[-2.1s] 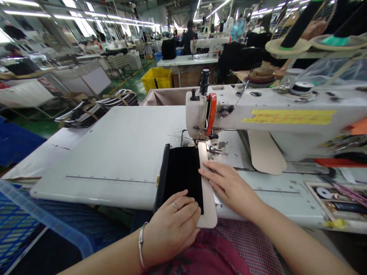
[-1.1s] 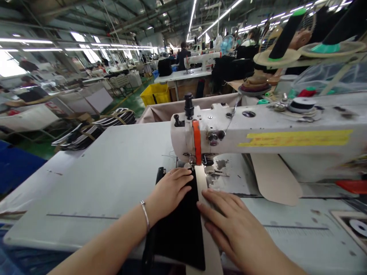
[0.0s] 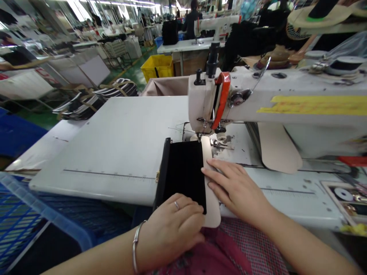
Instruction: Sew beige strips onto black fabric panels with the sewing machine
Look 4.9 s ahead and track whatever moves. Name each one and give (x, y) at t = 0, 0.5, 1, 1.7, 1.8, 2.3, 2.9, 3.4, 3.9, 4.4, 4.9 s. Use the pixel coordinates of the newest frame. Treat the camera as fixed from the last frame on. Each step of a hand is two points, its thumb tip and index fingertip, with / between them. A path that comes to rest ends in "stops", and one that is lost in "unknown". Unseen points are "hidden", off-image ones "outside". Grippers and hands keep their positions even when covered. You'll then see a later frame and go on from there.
black fabric panel with zipper: (182, 174) (182, 176) (182, 176) (182, 175) (182, 176) (183, 177) (183, 182) (183, 178) (182, 177) (187, 174) (185, 174)
left hand: (208, 235)/(204, 224) (204, 225)/(207, 218) (202, 226)/(206, 217) (203, 228)/(203, 223) (202, 229)/(203, 224) (203, 229)/(201, 227) (199, 173)/(198, 172) (196, 152)/(200, 146) stops

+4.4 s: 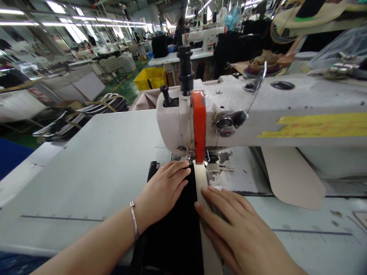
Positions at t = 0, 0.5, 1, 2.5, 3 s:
beige rounded strip: (205, 219) (204, 218) (206, 227) stops
left hand: (187, 179)/(193, 172) (186, 180)/(193, 171) outside outside outside
right hand: (213, 223)/(196, 207) (211, 223)/(195, 207) (211, 228)/(197, 209) (232, 255)/(203, 235) outside

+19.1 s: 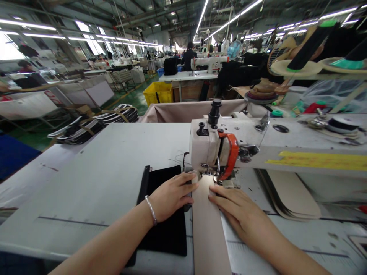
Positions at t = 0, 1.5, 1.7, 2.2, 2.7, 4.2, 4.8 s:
black fabric panel with zipper: (163, 216) (181, 231) (183, 227) (185, 226) (187, 223) (184, 230) (184, 232)
beige rounded strip: (208, 228) (216, 234) (217, 230) (217, 229) (219, 235) (216, 228) (217, 231)
left hand: (193, 202)/(199, 186) (196, 184)/(198, 182) (195, 180)/(196, 182) (195, 177)/(196, 178) outside (199, 191)/(205, 185) (200, 190)/(198, 179)
right hand: (225, 205)/(209, 197) (214, 206)/(203, 191) (214, 206)/(202, 189) stops

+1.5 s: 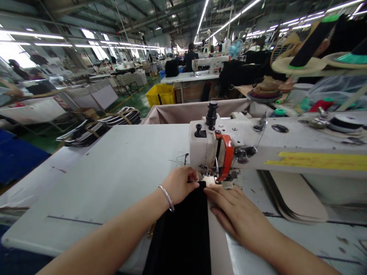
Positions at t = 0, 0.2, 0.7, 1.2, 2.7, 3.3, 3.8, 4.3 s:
black fabric panel with zipper: (182, 232) (185, 228) (186, 227) (188, 225) (185, 231) stops
left hand: (197, 185)/(199, 183) (196, 181)/(197, 183) (196, 178)/(198, 179) outside (200, 193)/(206, 186) (201, 191)/(200, 180) (203, 190)/(199, 178) (203, 189)/(206, 186)

